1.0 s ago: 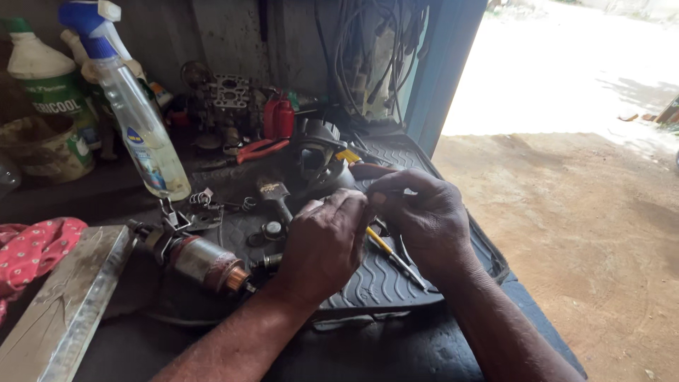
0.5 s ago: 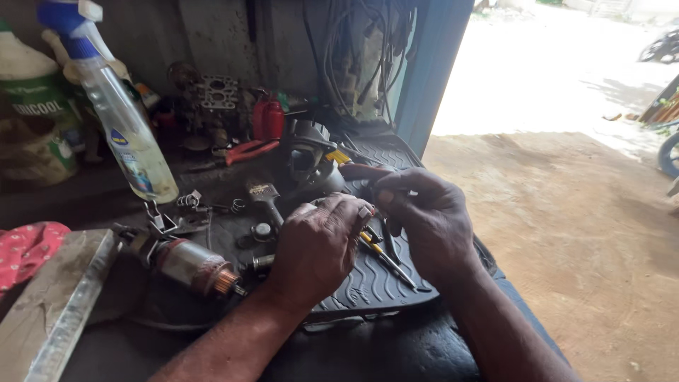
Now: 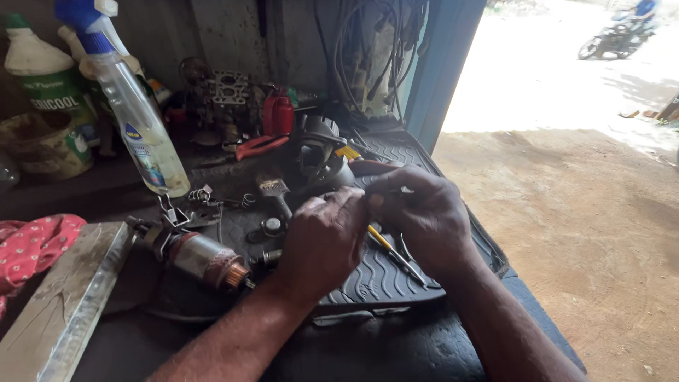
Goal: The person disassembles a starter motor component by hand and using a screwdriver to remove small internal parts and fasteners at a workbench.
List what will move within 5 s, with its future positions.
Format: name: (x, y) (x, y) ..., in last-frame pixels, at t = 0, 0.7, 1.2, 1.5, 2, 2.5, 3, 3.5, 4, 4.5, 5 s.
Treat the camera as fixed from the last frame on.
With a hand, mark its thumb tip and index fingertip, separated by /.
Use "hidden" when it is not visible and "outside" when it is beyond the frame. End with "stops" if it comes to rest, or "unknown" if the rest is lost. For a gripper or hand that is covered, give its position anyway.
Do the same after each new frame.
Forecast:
thin metal screwdriver: (388, 191) (393, 184) (396, 186) (395, 184) (385, 185) (391, 185) (378, 188) (396, 175) (401, 179) (393, 183) (391, 187)
left hand: (365, 214)/(363, 208) (369, 215)/(364, 205) (367, 211)/(363, 204) (367, 207)/(362, 204) (365, 209)/(363, 205) (366, 204)/(358, 207) (361, 204)/(355, 203) (371, 205)/(369, 183) (370, 205)/(360, 190) (368, 211)/(365, 195) (358, 197)/(363, 194)
right hand: (378, 199)/(375, 191) (376, 192)/(372, 190) (379, 190)/(374, 184) (377, 193)/(372, 186) (373, 194)/(371, 188) (371, 196)/(369, 188) (369, 189)/(365, 184) (398, 175)/(397, 165) (401, 181)/(397, 174) (387, 194)/(381, 188) (392, 190)/(388, 186)

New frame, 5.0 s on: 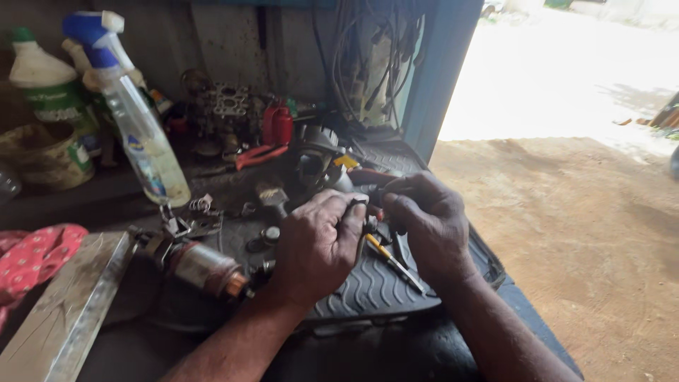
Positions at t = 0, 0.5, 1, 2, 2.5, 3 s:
dark starter motor component: (361, 213) (358, 226) (356, 232) (350, 222) (352, 231) (355, 232)
thin metal screwdriver: (390, 195) (375, 202) (375, 201) (388, 198) (387, 190) (376, 196)
left hand: (358, 206)/(363, 202) (349, 202)/(353, 213) (346, 200)/(351, 208) (385, 225)/(359, 215) (349, 194)/(355, 210) (348, 193)/(353, 212)
right hand: (391, 198)/(387, 194) (375, 192)/(376, 187) (367, 203)/(365, 196) (377, 199)/(383, 194) (398, 187)/(395, 185) (367, 201)/(370, 196)

